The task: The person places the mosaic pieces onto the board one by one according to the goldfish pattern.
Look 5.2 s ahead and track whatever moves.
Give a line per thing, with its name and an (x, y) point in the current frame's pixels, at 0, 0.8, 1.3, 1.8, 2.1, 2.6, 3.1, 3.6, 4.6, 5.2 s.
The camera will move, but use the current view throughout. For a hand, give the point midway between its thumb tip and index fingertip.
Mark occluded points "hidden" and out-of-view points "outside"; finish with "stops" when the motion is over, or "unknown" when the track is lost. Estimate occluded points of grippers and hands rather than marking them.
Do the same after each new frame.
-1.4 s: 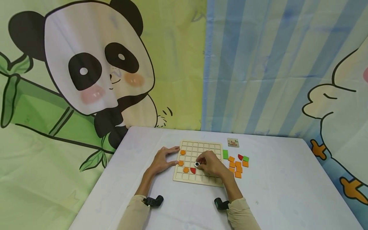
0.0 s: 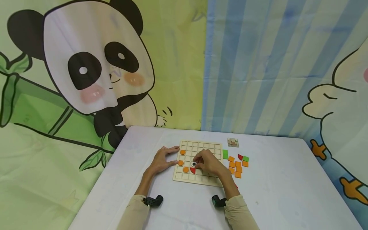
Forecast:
right hand: (192, 165) (192, 165) (194, 165) (199, 164) (203, 164) (209, 164) (214, 164) (221, 166) (232, 173) (232, 173)

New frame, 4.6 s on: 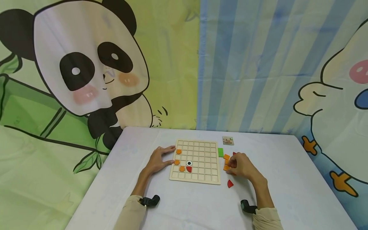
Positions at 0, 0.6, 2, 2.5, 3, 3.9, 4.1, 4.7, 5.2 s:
orange square piece: (227, 167) (227, 168) (220, 165) (215, 163) (211, 163) (205, 162) (204, 161) (201, 161) (198, 161)
right hand: (227, 171) (227, 171) (221, 167) (216, 165) (211, 165) (205, 164) (204, 164) (201, 164) (199, 163)

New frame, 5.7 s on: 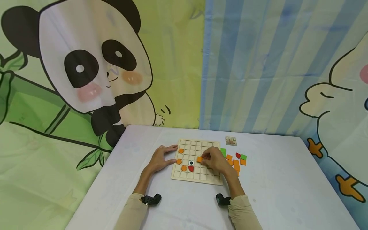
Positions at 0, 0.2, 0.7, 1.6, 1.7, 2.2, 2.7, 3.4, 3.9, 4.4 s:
orange square piece: (200, 159) (199, 159) (197, 158) (194, 157) stops
right hand: (199, 161) (198, 161) (196, 160) (193, 159) (193, 159) (191, 159) (192, 159) (195, 158) (203, 157) (214, 158)

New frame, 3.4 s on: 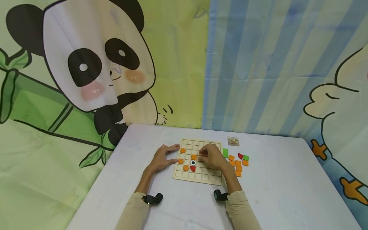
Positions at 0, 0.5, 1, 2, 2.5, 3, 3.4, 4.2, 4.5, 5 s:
red quarter-circle piece: hidden (234, 186) (234, 186) (234, 186) (233, 184) (230, 179) (230, 178) (227, 170) (223, 167) (217, 164)
right hand: (197, 158) (205, 157) (216, 158) (232, 184) (232, 186) (230, 182) (229, 181) (226, 172) (222, 169) (216, 166)

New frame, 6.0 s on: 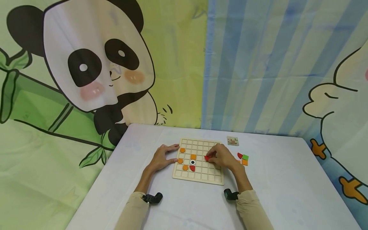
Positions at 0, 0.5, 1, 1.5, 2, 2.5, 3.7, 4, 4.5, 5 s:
red quarter-circle piece: (207, 158) (204, 157) (201, 154) (198, 153) (196, 151) stops
right hand: (206, 160) (203, 159) (199, 155) (197, 153) (195, 152) (194, 151) (190, 153) (191, 152) (191, 152) (195, 152)

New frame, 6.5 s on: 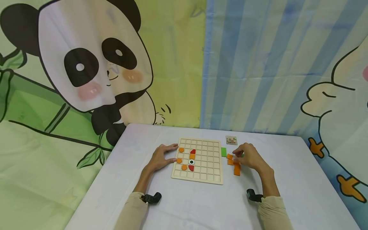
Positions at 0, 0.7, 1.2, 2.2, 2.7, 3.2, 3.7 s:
orange square piece: hidden (244, 162) (243, 162) (243, 164) (244, 164) (239, 164) (232, 165)
right hand: (232, 157) (244, 164) (244, 164) (244, 166) (244, 167) (240, 166) (233, 168)

